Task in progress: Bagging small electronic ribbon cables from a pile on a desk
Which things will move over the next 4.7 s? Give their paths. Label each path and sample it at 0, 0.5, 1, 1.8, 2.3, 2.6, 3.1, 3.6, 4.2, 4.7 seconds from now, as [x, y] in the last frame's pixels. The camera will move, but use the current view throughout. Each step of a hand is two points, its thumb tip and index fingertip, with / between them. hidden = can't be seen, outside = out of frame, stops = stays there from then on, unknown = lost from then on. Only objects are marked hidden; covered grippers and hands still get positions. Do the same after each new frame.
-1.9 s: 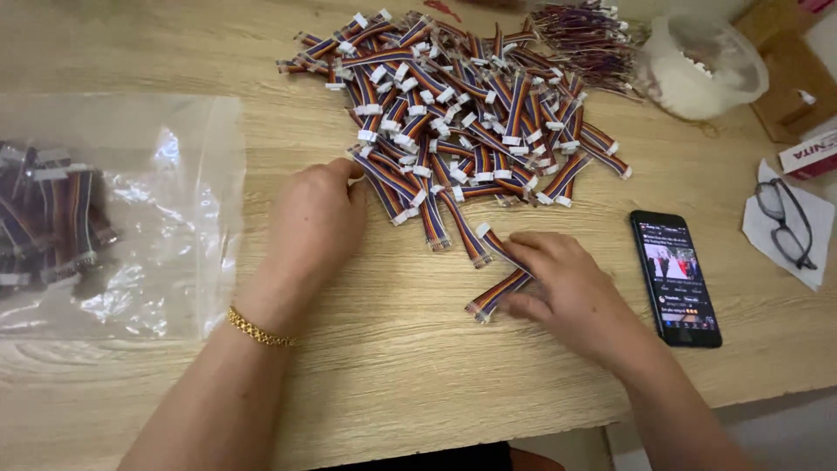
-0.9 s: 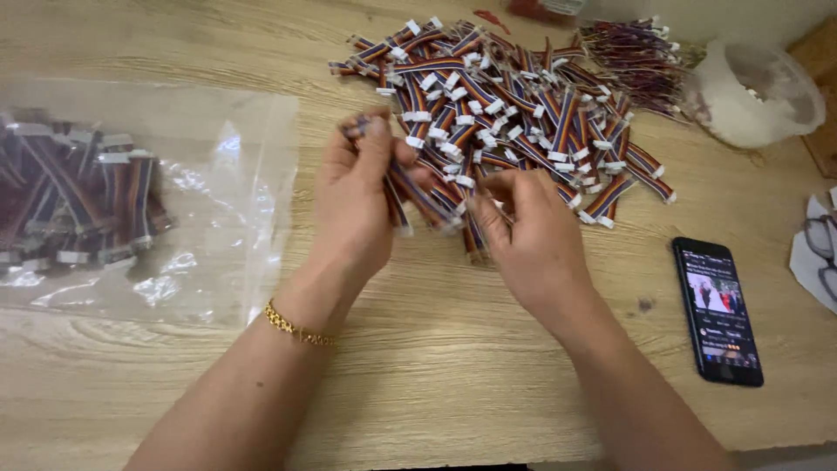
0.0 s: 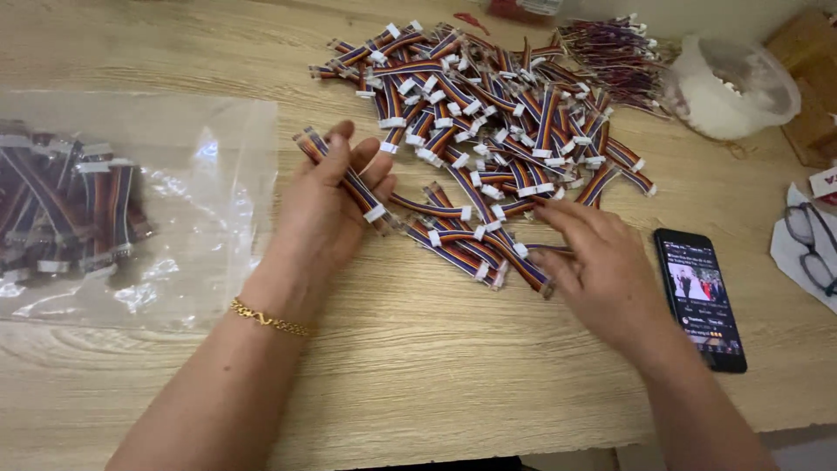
small bunch of ribbon cables: [549, 250] [552, 244] [551, 235] [546, 242] [482, 241] [495, 255] [535, 245] [426, 185] [462, 151] [452, 229]
left hand: [339, 138]/[350, 129] [339, 133]/[358, 129] [342, 134]/[357, 128] [346, 137]/[364, 133] [349, 140]/[369, 134] [348, 140]/[369, 134] [348, 138]/[368, 133] [345, 138]/[366, 132] [348, 138]/[369, 133] [351, 140]/[372, 135]
right hand: [539, 258]/[539, 215] [548, 265]/[543, 242] [548, 256]/[551, 256] [542, 262]/[541, 261] [485, 257]/[487, 241] [485, 284]/[500, 264] [523, 263]/[540, 256] [426, 213]/[444, 198] [460, 178]/[475, 162] [429, 256]/[471, 228]

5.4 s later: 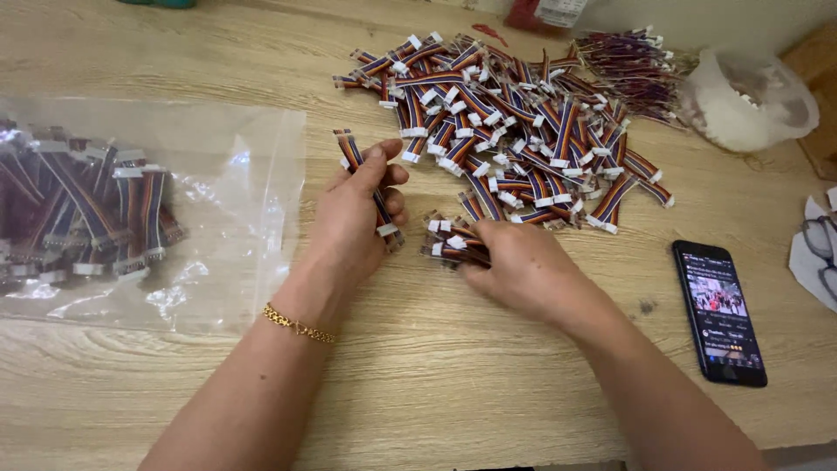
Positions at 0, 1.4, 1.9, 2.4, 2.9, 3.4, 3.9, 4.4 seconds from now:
main bundle of ribbon cables: [369, 188] [430, 246] [427, 237] [376, 187] [384, 196] [389, 204] [410, 223] [397, 203]
small bunch of ribbon cables: hidden hidden hidden [487, 246] [481, 236] [486, 232] [511, 229] [508, 222]
left hand: [380, 148]/[398, 146] [432, 168]/[451, 166] [436, 175]/[445, 185] [390, 132]/[412, 146] [408, 153]/[418, 161] [425, 165]/[428, 177] [449, 196]/[438, 212] [422, 161]/[429, 191]
right hand: [467, 280]/[476, 265] [371, 216]/[373, 169] [446, 251]/[385, 180] [502, 300]/[519, 265] [487, 264]/[502, 243] [488, 287]/[501, 257] [517, 261]/[522, 247] [511, 270]/[507, 241]

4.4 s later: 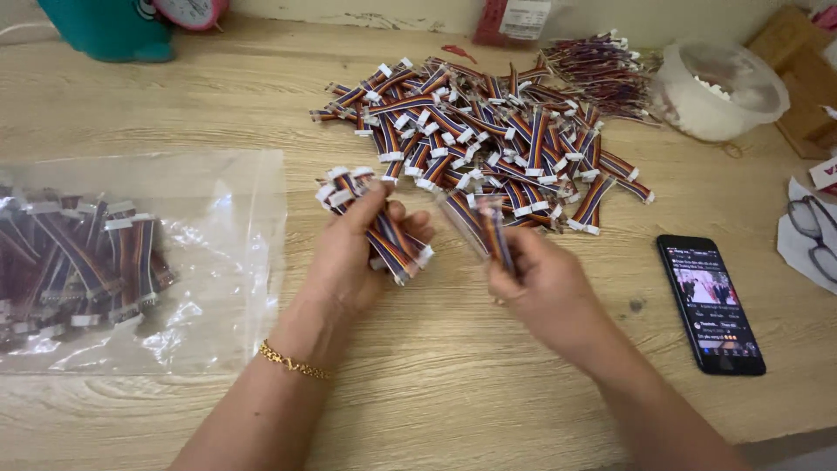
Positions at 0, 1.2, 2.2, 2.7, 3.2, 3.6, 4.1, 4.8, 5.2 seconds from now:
main bundle of ribbon cables: [374, 225] [426, 262] [421, 251] [369, 220] [376, 221] stops
thick handful of ribbon cables: hidden hidden hidden hidden [541, 120] [543, 124] [532, 229] [546, 137] [539, 137]
left hand: [394, 182]/[404, 210] [445, 219]/[449, 216] [449, 242]/[453, 238] [395, 195]/[400, 193] [405, 200]/[411, 197] [404, 201]/[410, 199] stops
right hand: [491, 279]/[486, 250] [441, 346]/[377, 222] [436, 329]/[407, 198] [493, 206]/[506, 174] [530, 133]/[550, 144] [550, 145]/[549, 133] [530, 261]/[538, 235] [528, 158]/[563, 157] [525, 171]/[552, 163]

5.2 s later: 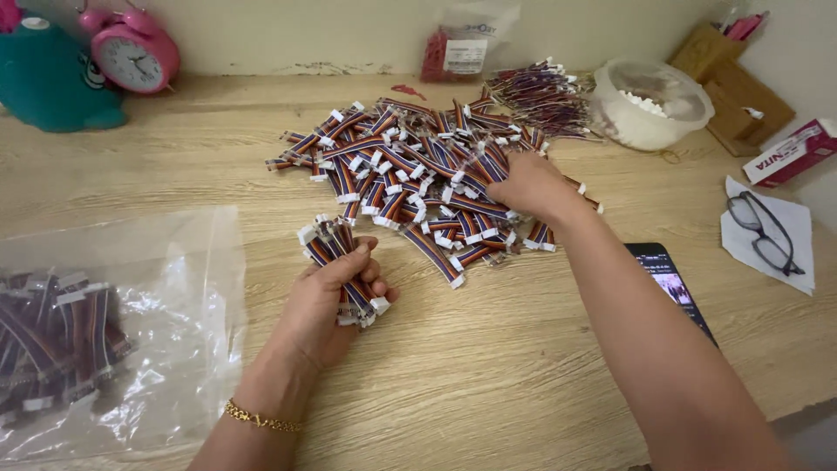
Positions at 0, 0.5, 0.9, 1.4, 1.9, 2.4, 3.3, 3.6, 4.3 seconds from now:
thick handful of ribbon cables: [489, 167] [498, 158] [434, 129] [449, 107] [471, 192] [513, 142] [507, 192] [553, 171] [486, 177]
right hand: [480, 201]/[505, 190] [492, 182]/[502, 174] [438, 160]/[445, 147] [454, 158]/[462, 153] [475, 224]/[489, 206] [494, 175]/[527, 181] [515, 223]/[515, 193] [536, 204]/[542, 201] [514, 192]/[501, 177]

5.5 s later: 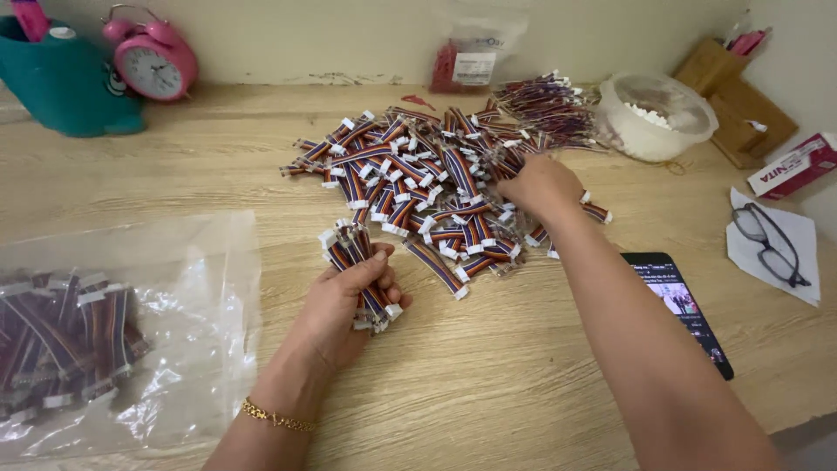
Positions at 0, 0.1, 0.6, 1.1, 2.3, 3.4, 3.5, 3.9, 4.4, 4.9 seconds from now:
clear zip bag of ribbon cables: [118, 338] [118, 338] [118, 338] [118, 338] [118, 338] [54, 369] [40, 378] [93, 355] [77, 347] [92, 359]
main bundle of ribbon cables: [360, 275] [357, 274] [358, 275] [381, 266] [394, 270] [235, 367] [242, 361] [170, 308] [30, 347] hidden
thick handful of ribbon cables: [507, 165] [504, 166] [529, 169] [437, 249] hidden hidden hidden hidden hidden hidden
left hand: [385, 255]/[393, 249] [385, 255]/[392, 249] [385, 254]/[391, 249] [405, 255]/[409, 237] [282, 315]/[199, 238] [175, 296]/[156, 284] [187, 311]/[179, 290] [202, 338]/[208, 302] [172, 309]/[188, 283] [204, 316]/[227, 273]
right hand: [494, 188]/[520, 177] [495, 191]/[522, 176] [514, 194]/[517, 172] [420, 261]/[427, 247] [343, 280]/[338, 284] [181, 405]/[220, 379] [181, 385]/[228, 366] [184, 346]/[185, 362] [163, 338]/[161, 346] [226, 323]/[220, 323]

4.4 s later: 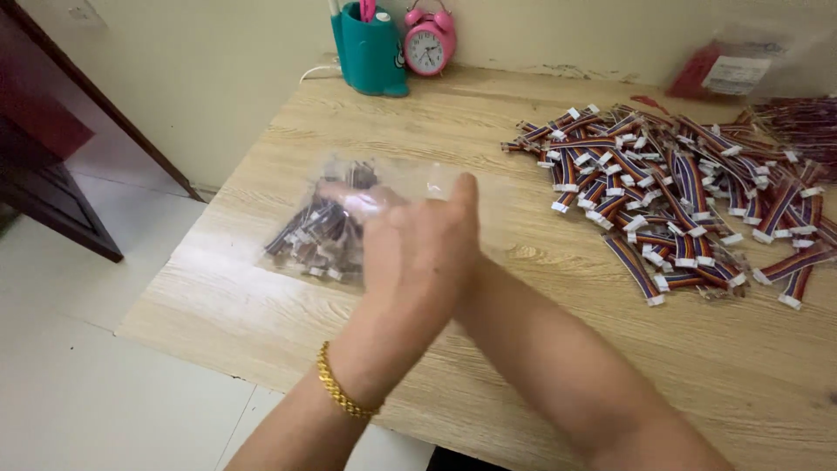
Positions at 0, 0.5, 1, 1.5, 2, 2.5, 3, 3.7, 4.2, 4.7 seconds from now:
clear zip bag of ribbon cables: [373, 233] [379, 243] [394, 247] [381, 246] [391, 240] [377, 171] [380, 134] [345, 156] [370, 160] [372, 149]
left hand: [453, 222]/[463, 209] [472, 234]/[489, 210] [375, 168]/[340, 149] [442, 324]/[435, 297] [404, 304]/[408, 301] [237, 91]/[230, 104] [243, 35]/[231, 60] [247, 106]/[253, 112] [276, 110]/[273, 119] [520, 233]/[528, 210]
right hand: [409, 248]/[403, 254] [444, 254]/[436, 254] [419, 232]/[409, 224] [504, 240]/[512, 224] [491, 174]/[495, 195] [472, 21]/[478, 56] outside/[507, 11] [427, 43]/[414, 58] [455, 2]/[432, 50] [706, 203]/[723, 187]

